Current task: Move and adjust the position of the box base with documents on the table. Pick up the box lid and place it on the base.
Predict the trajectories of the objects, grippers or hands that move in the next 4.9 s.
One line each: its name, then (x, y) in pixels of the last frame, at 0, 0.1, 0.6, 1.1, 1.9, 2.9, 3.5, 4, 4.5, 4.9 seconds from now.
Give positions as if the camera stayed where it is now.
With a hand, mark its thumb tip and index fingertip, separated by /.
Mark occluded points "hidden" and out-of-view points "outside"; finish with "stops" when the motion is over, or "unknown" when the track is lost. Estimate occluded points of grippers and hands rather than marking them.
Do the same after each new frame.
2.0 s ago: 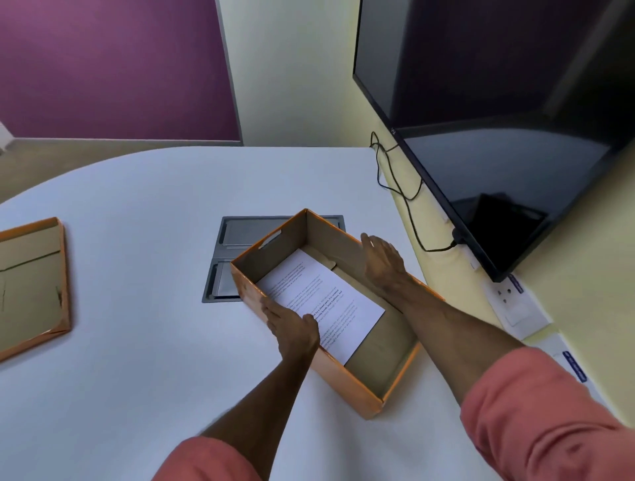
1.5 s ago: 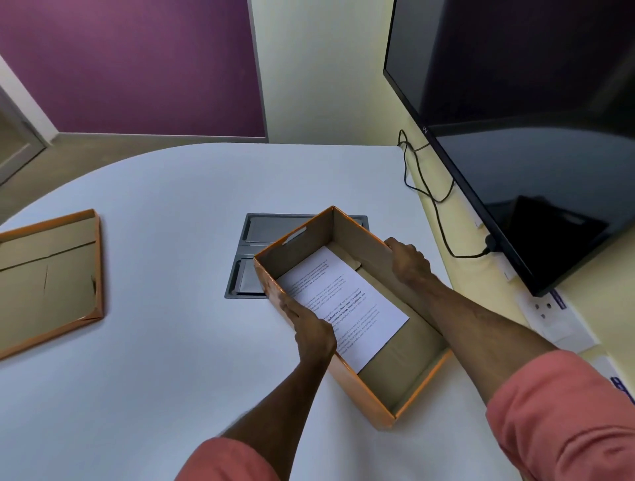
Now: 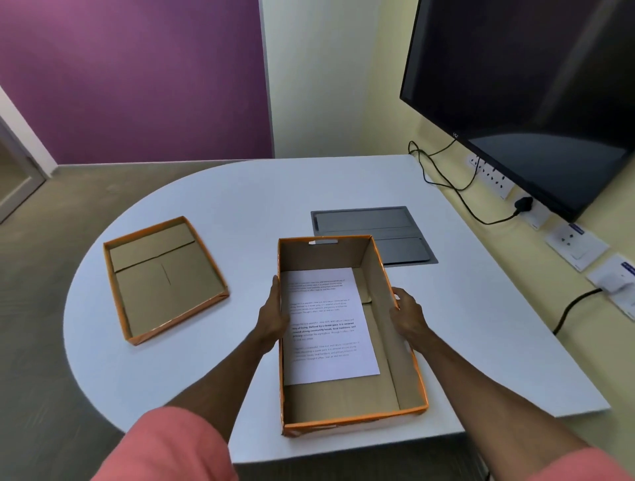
orange box lid: (165, 279) (165, 279) (165, 279) (165, 279) (165, 279) (173, 280) (178, 279) (191, 247) (261, 239) (296, 246)
left hand: (305, 291)/(282, 273) (310, 300)/(284, 278) (313, 303)/(289, 280) (305, 312)/(282, 287) (223, 276)/(201, 256) (127, 283)/(105, 272) (112, 286)/(97, 271) (122, 244)/(118, 229) (193, 231)/(193, 214) (232, 219)/(227, 208)
right hand: (397, 310)/(395, 291) (402, 315)/(399, 295) (401, 316)/(399, 298) (385, 308)/(394, 294) (254, 260)/(261, 235) (188, 252)/(191, 238) (194, 245)/(194, 245) (229, 219)/(219, 213) (311, 215)/(305, 203) (353, 239)/(347, 223)

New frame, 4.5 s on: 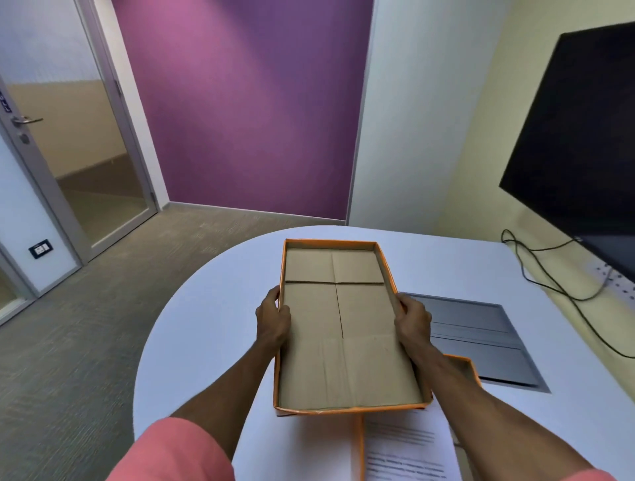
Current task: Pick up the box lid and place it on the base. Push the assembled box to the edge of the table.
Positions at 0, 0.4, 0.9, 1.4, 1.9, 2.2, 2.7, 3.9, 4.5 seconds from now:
orange box lid: (343, 323) (385, 344) (409, 347) (452, 307) (433, 313) (425, 329) (424, 386) (434, 464) (436, 476)
left hand: (283, 307)/(285, 288) (327, 307)/(323, 291) (401, 282)/(381, 262) (412, 272)/(403, 268) (361, 293)/(357, 308) (360, 301)/(350, 310) (357, 329)/(347, 345) (385, 400)/(364, 383) (384, 416)/(362, 397)
right hand: (406, 312)/(399, 295) (455, 353)/(448, 330) (411, 264)/(391, 277) (458, 253)/(448, 252) (498, 250)/(481, 254) (499, 278)/(481, 281) (488, 355)/(479, 338) (497, 432)/(499, 418) (502, 449)/(510, 432)

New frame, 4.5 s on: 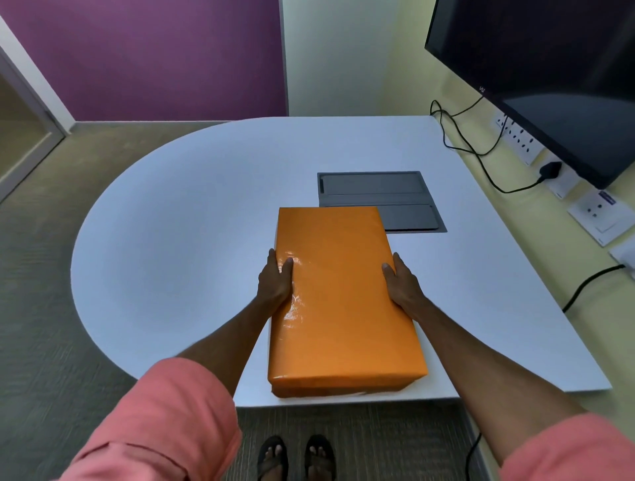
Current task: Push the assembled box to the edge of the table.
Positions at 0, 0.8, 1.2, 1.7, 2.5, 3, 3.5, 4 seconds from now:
orange box base with documents: (345, 391) (345, 391) (345, 391) (345, 391) (345, 391) (339, 390) (347, 381) (437, 366)
orange box lid: (339, 294) (337, 297) (337, 299) (339, 298) (337, 296) (337, 297) (357, 287) (439, 275)
left hand: (291, 256)/(276, 250) (294, 262)/(278, 252) (315, 286)/(282, 259) (317, 276)/(281, 252) (308, 271)/(273, 249) (305, 277)/(271, 263) (326, 259)/(294, 243) (410, 256)/(374, 239)
right hand: (385, 263)/(397, 253) (384, 267)/(397, 256) (354, 284)/(373, 257) (351, 276)/(370, 252) (359, 263)/(388, 238) (363, 277)/(388, 264) (386, 273)/(406, 257) (473, 265)/(483, 249)

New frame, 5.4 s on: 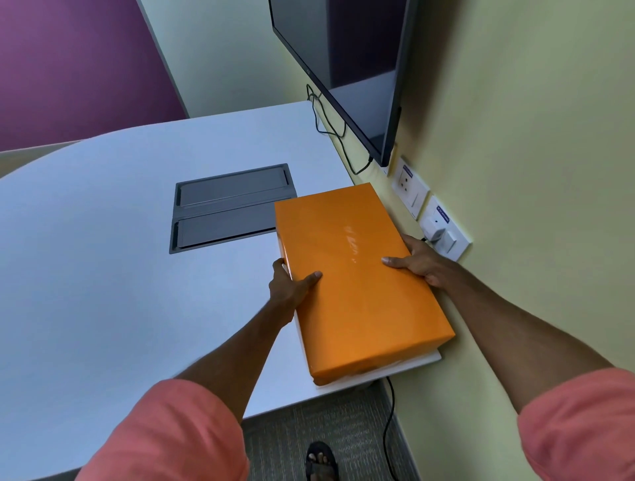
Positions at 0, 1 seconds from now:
orange box lid: (355, 276) (342, 277)
left hand: (321, 269)/(285, 261) (267, 260)/(237, 245)
right hand: (379, 261)/(389, 238) (340, 242)/(360, 228)

